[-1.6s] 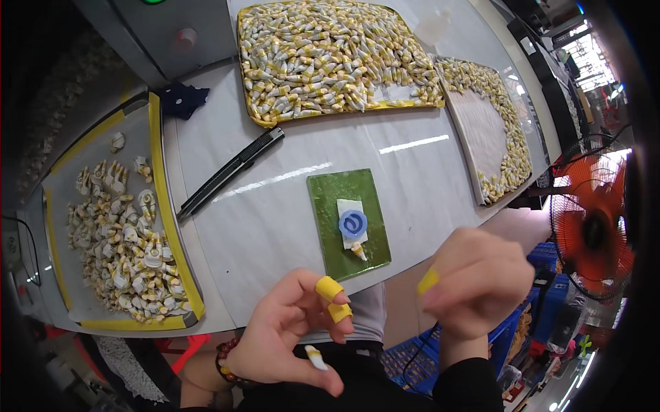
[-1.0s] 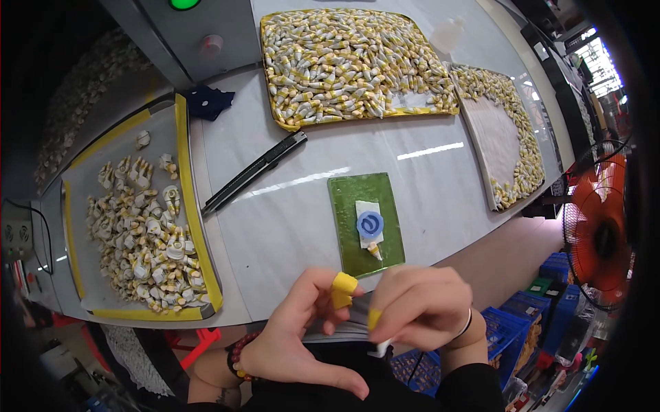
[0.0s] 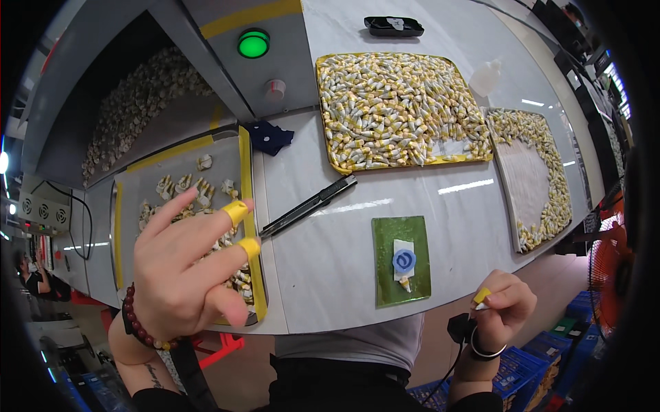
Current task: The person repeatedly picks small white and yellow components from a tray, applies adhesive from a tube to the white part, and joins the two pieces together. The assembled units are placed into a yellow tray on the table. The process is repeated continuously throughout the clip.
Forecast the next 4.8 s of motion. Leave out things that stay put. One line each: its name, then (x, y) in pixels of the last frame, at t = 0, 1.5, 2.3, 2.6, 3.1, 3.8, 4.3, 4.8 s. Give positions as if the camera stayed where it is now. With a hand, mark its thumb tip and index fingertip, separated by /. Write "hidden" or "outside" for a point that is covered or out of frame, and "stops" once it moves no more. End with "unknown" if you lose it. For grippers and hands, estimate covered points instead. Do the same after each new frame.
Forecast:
white and yellow tapered limb piece: (482, 306) (404, 275) (374, 345) (378, 352) (384, 362) (367, 365) (322, 358) (332, 363)
white and yellow figurine body: hidden hidden (367, 352) (370, 357) (372, 357) (357, 357) (316, 346) (324, 349)
left hand: (270, 300)/(234, 251) (313, 360)/(327, 348) (353, 348)/(381, 346) (361, 348)/(380, 355) (366, 379)/(376, 348) (357, 380)/(363, 343) (317, 364)/(321, 329) (320, 373)/(336, 330)
right hand: (475, 310)/(485, 300) (424, 279)/(417, 265) (394, 344)/(384, 345) (390, 348)/(384, 346) (394, 361)/(389, 356) (412, 361)/(406, 352) (546, 211)/(545, 202) (538, 214)/(540, 204)

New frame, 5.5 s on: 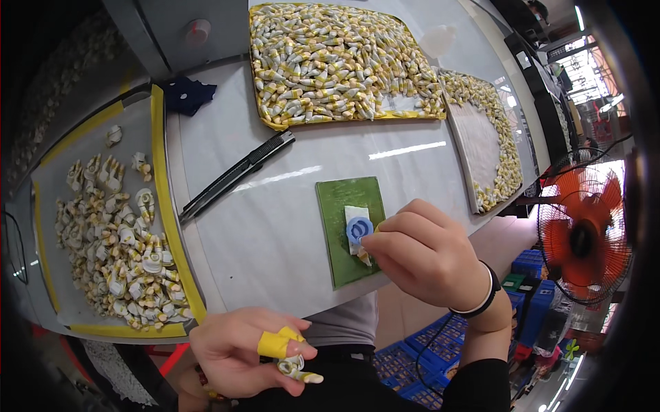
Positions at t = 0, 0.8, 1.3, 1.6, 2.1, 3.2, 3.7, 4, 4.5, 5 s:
white and yellow tapered limb piece: (311, 378) (352, 365) (358, 371) (355, 362) (352, 369) hidden hidden hidden hidden hidden
white and yellow figurine body: (291, 366) (331, 359) (340, 365) (338, 345) (337, 357) hidden hidden hidden hidden hidden
small white and yellow limb piece: (362, 250) (343, 351) (351, 357) (356, 348) (339, 361) hidden hidden hidden hidden hidden
white and yellow figurine body: hidden hidden hidden hidden hidden hidden hidden outside (308, 368) (315, 350)
white and yellow tapered limb piece: hidden hidden hidden hidden hidden hidden hidden hidden (381, 260) (366, 225)
left hand: (311, 396)/(290, 346) (342, 371)/(335, 346) (350, 374)/(340, 352) (351, 354)/(329, 332) (339, 372)/(340, 346) (108, 63)/(114, 49) (96, 64)/(96, 55) (143, 411)/(114, 372) (314, 388)/(310, 355) (302, 367)/(315, 333)
right hand: (390, 255)/(382, 240) (349, 348)/(361, 348) (352, 354)/(372, 351) (353, 353)/(368, 347) (356, 366)/(355, 355) (426, 313)/(435, 304) (426, 96)/(430, 89) (419, 88)/(421, 85) (409, 252)/(386, 248) (388, 233)/(381, 226)

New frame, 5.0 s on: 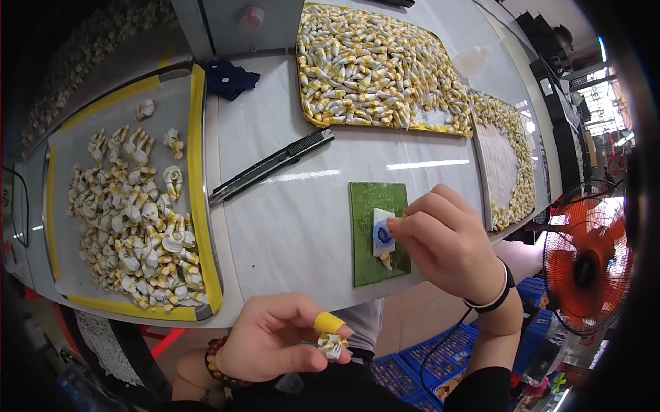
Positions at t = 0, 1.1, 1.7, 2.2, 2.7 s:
white and yellow figurine body: (331, 346) (351, 349) (356, 341) (338, 358) (313, 346)
white and yellow tapered limb piece: (390, 229) hidden (371, 348) (357, 367) (323, 360)
left hand: (319, 362)/(331, 330) (337, 334)/(358, 344) (359, 366)/(359, 327) (347, 371)/(348, 340) (318, 366)/(318, 326)
right hand: (409, 239)/(405, 231) (375, 329)/(370, 333) (385, 342)/(380, 342) (488, 324)/(491, 312) (516, 192)/(516, 183)

